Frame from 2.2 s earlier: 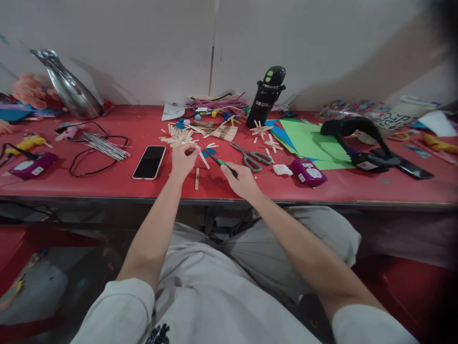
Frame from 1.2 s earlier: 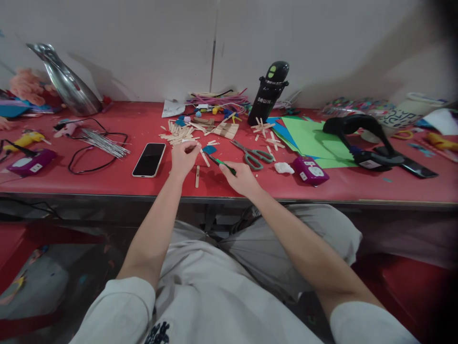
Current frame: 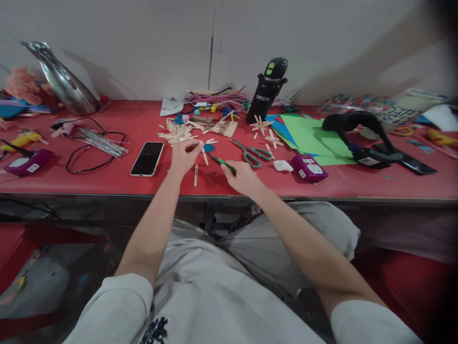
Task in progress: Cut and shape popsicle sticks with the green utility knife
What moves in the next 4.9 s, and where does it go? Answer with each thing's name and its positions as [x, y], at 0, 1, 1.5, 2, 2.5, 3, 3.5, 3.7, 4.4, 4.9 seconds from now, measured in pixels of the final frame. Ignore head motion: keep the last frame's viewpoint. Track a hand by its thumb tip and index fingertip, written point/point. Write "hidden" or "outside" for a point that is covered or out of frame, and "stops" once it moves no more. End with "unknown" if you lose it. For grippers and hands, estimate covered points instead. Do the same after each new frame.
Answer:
right hand: [223, 166]/[224, 174] [222, 168]/[222, 175] [224, 168]/[225, 176] [227, 169]/[223, 170] [226, 168]/[224, 167] [224, 168]/[218, 163] [225, 167]/[219, 161] stops

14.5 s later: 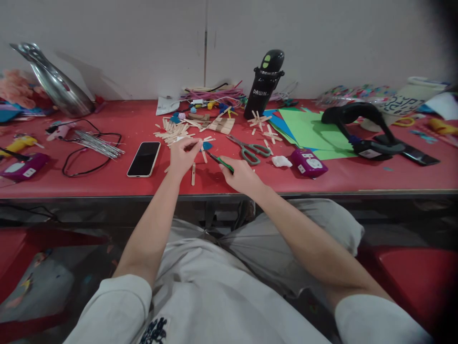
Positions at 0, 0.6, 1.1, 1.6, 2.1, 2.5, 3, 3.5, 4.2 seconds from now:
green utility knife: [222, 162] [222, 162] [222, 163] [235, 152] [237, 147] [237, 146] [223, 158] [223, 158] [221, 161]
wooden popsicle stick: [204, 155] [204, 154] [203, 155] [208, 151] [217, 152] [213, 147] [207, 144] [209, 143] [207, 148]
left hand: [201, 143]/[203, 143] [201, 142]/[202, 143] [198, 142]/[198, 144] [200, 141]/[196, 143] [209, 151]/[204, 151] [207, 148]/[205, 153] [198, 145]/[199, 148] [200, 146]/[201, 148] [199, 149]/[202, 152]
right hand: [222, 166]/[215, 160] [221, 166]/[215, 163] [222, 165]/[216, 158] [225, 158]/[232, 164] [224, 149]/[235, 157] [231, 150]/[231, 150] [223, 162]/[218, 154] [222, 162]/[215, 151] [221, 164]/[212, 155]

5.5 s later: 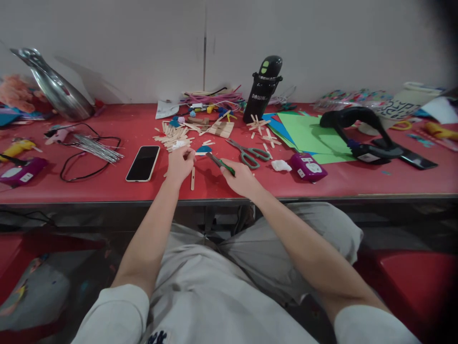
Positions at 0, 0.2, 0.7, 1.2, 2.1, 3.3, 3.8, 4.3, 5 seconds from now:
green utility knife: [223, 165] [228, 164] [235, 154] [244, 144] [247, 139] [234, 146] [232, 147] [229, 147] [226, 144]
wooden popsicle stick: [200, 154] [206, 158] [197, 153] [202, 156] [206, 159] [205, 157] [207, 161] stops
left hand: [194, 154]/[196, 158] [195, 153]/[196, 160] [189, 148]/[191, 153] [193, 150]/[190, 157] [200, 153]/[197, 159] [192, 160]/[200, 156] [193, 168]/[201, 162] stops
right hand: [223, 168]/[215, 162] [226, 169]/[220, 156] [231, 154]/[228, 152] [239, 146]/[238, 145] [220, 147]/[224, 153] [215, 150]/[214, 152] [213, 152]/[212, 153] [214, 155]/[212, 153] [209, 149]/[209, 153]

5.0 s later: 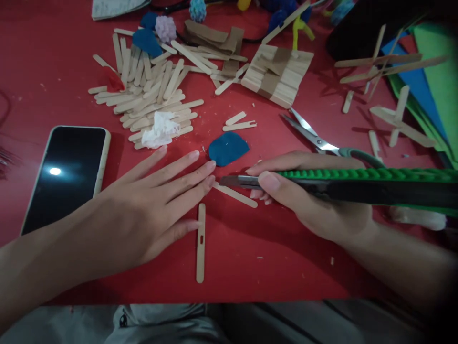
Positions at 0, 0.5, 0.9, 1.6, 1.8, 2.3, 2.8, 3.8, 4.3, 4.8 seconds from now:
green utility knife: [347, 185] [349, 201] [344, 221] [338, 235] [337, 236] [339, 241] [337, 239] [356, 243] [347, 242] [347, 241]
wooden popsicle stick: [235, 195] [236, 197] [235, 197] [232, 196] [232, 196] [231, 195] [231, 194] [235, 194] [231, 191] [227, 189]
left hand: [193, 217]/[223, 191] [202, 227]/[224, 189] [205, 227]/[227, 188] [204, 223]/[226, 186] [202, 223]/[223, 186] [202, 226]/[224, 186] [204, 224]/[226, 188] [215, 230]/[228, 183] [210, 229]/[230, 187] [217, 232]/[232, 185]
right hand: [254, 173]/[247, 176] [253, 182]/[246, 185] [252, 194]/[240, 199] [255, 205]/[245, 207] [254, 207]/[246, 205] [254, 210]/[245, 212] [258, 211]/[246, 215] [248, 218]/[242, 208] [253, 207]/[238, 208] [245, 203]/[233, 201]

